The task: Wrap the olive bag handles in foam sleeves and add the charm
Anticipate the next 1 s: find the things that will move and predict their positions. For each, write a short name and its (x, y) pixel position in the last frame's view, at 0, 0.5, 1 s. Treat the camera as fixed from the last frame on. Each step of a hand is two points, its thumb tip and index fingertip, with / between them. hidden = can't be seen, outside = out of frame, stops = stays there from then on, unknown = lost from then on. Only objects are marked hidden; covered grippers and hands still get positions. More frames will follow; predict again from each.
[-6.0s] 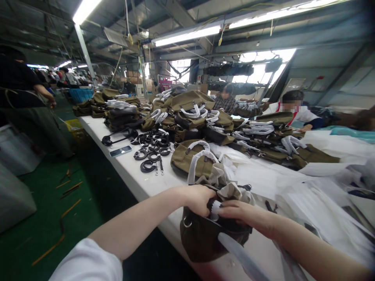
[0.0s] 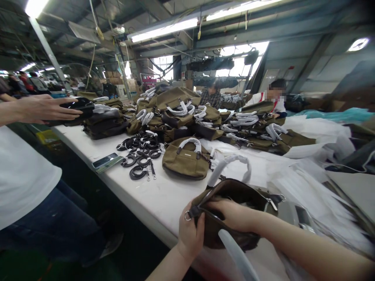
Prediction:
olive handbag with foam-wrapped handles: (229, 219) (243, 229) (246, 238)
left hand: (200, 213)/(200, 200) (217, 221)/(218, 211) (223, 254)/(202, 209)
right hand: (212, 222)/(200, 211) (216, 226)/(208, 224) (238, 236)/(221, 224)

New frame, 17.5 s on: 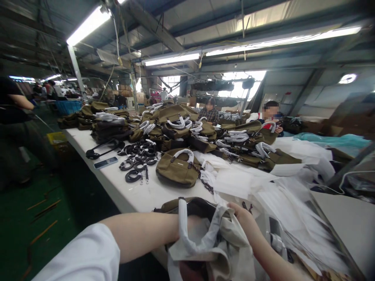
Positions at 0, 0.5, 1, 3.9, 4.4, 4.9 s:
olive handbag with foam-wrapped handles: (193, 230) (199, 231) (190, 223) (201, 223) stops
grey stuffing paper sheet: (217, 250) (210, 227) (206, 221) (208, 204) (205, 213) hidden
right hand: (224, 214)/(224, 219) (225, 237)/(216, 217) (216, 231)/(212, 216) (219, 222)/(223, 222) (223, 233)/(225, 228) (269, 267)/(270, 245)

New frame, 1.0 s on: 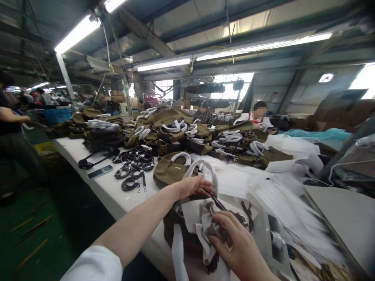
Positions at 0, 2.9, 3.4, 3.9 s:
olive handbag with foam-wrapped handles: (190, 230) (201, 228) (202, 231) (202, 231)
grey stuffing paper sheet: (206, 226) (208, 208) (205, 218) hidden
left hand: (211, 178)/(215, 190) (177, 233)/(188, 230) (184, 244)/(194, 237) (180, 235)/(191, 232)
right hand: (217, 236)/(212, 220) (220, 226)/(224, 226) (224, 237)/(226, 231) (272, 268)/(270, 245)

